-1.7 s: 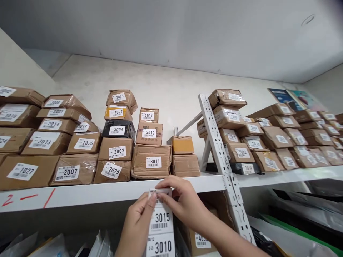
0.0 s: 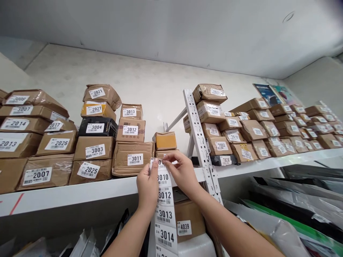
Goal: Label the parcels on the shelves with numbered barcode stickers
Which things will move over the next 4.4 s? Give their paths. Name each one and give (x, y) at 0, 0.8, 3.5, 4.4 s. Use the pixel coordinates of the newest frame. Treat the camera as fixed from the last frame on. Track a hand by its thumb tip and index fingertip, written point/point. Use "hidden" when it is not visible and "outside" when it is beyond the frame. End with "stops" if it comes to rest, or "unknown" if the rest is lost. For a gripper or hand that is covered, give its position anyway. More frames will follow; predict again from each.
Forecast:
strip of numbered barcode stickers: (166, 213) (181, 193) hidden outside
barcode sticker 3015: (159, 165) (164, 141) (166, 141) (166, 141)
barcode sticker 3010: (163, 178) hidden hidden outside
barcode sticker 3012: (165, 196) hidden hidden outside
left hand: (160, 160)/(159, 172) (157, 160)/(162, 152) unknown
right hand: (166, 158)/(164, 159) (167, 136)/(171, 129) (161, 153)/(174, 143) outside

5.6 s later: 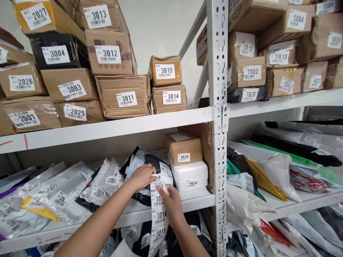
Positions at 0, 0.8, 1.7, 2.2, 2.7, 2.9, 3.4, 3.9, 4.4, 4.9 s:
strip of numbered barcode stickers: (158, 218) outside outside outside outside outside outside outside outside outside
barcode sticker 3010: (156, 182) (156, 174) (156, 174) hidden hidden hidden hidden hidden hidden hidden
barcode sticker 3012: (156, 199) outside outside outside outside outside outside outside outside outside
left hand: (156, 177)/(155, 177) outside outside outside outside outside outside (195, 256)/outside outside outside
right hand: (159, 186)/(162, 193) outside unknown

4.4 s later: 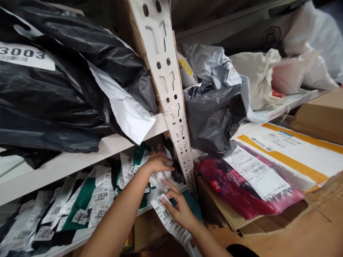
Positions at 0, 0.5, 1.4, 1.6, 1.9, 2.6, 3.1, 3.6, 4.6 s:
strip of numbered barcode stickers: (171, 221) (171, 218) (171, 216) (169, 213) (164, 205) (166, 214) (165, 208) (166, 208) (162, 199)
barcode sticker 3012: (160, 203) (161, 198) (163, 192) (163, 190) (163, 182) (163, 174) hidden hidden hidden
small white plastic parcel: (160, 178) (161, 172) (160, 169) (160, 167) (160, 167) (160, 171) (160, 166) (162, 166) (160, 163)
left hand: (173, 166)/(172, 161) (161, 170)/(161, 159) (166, 177)/(166, 172) (166, 177)/(165, 175) (164, 173)/(165, 175) (159, 173)/(162, 169) (167, 175)/(175, 163) (164, 171)/(171, 168) (168, 171)/(166, 172)
right hand: (163, 199)/(167, 203) (164, 195)/(167, 199) (166, 188)/(168, 194) (166, 187)/(167, 192) (166, 182)/(165, 187) (163, 184)/(166, 196) (168, 185)/(166, 188) (169, 186)/(168, 190) (167, 175)/(167, 177)

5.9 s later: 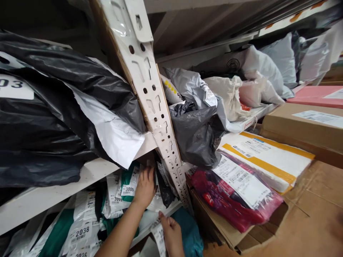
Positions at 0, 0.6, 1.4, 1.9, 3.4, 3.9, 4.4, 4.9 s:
strip of numbered barcode stickers: (159, 239) (163, 224) (166, 234) (165, 234) (171, 226) stops
small dark gray plastic parcel: (165, 187) (156, 179) (156, 186) (154, 184) (151, 188) (151, 190) (149, 192) (151, 193)
left hand: (153, 184)/(156, 171) (158, 186)/(158, 190) (161, 190)/(158, 190) (158, 188)/(156, 189) (157, 192)/(162, 191) (159, 189)/(161, 191) (156, 190)/(160, 195) (165, 187)/(164, 192)
right hand: (160, 211)/(167, 227) (163, 197)/(160, 199) (164, 197)/(162, 205) (162, 201)/(164, 209) (171, 201)/(168, 199) (169, 203)/(167, 203) (170, 203)/(168, 202) (170, 199)/(168, 196)

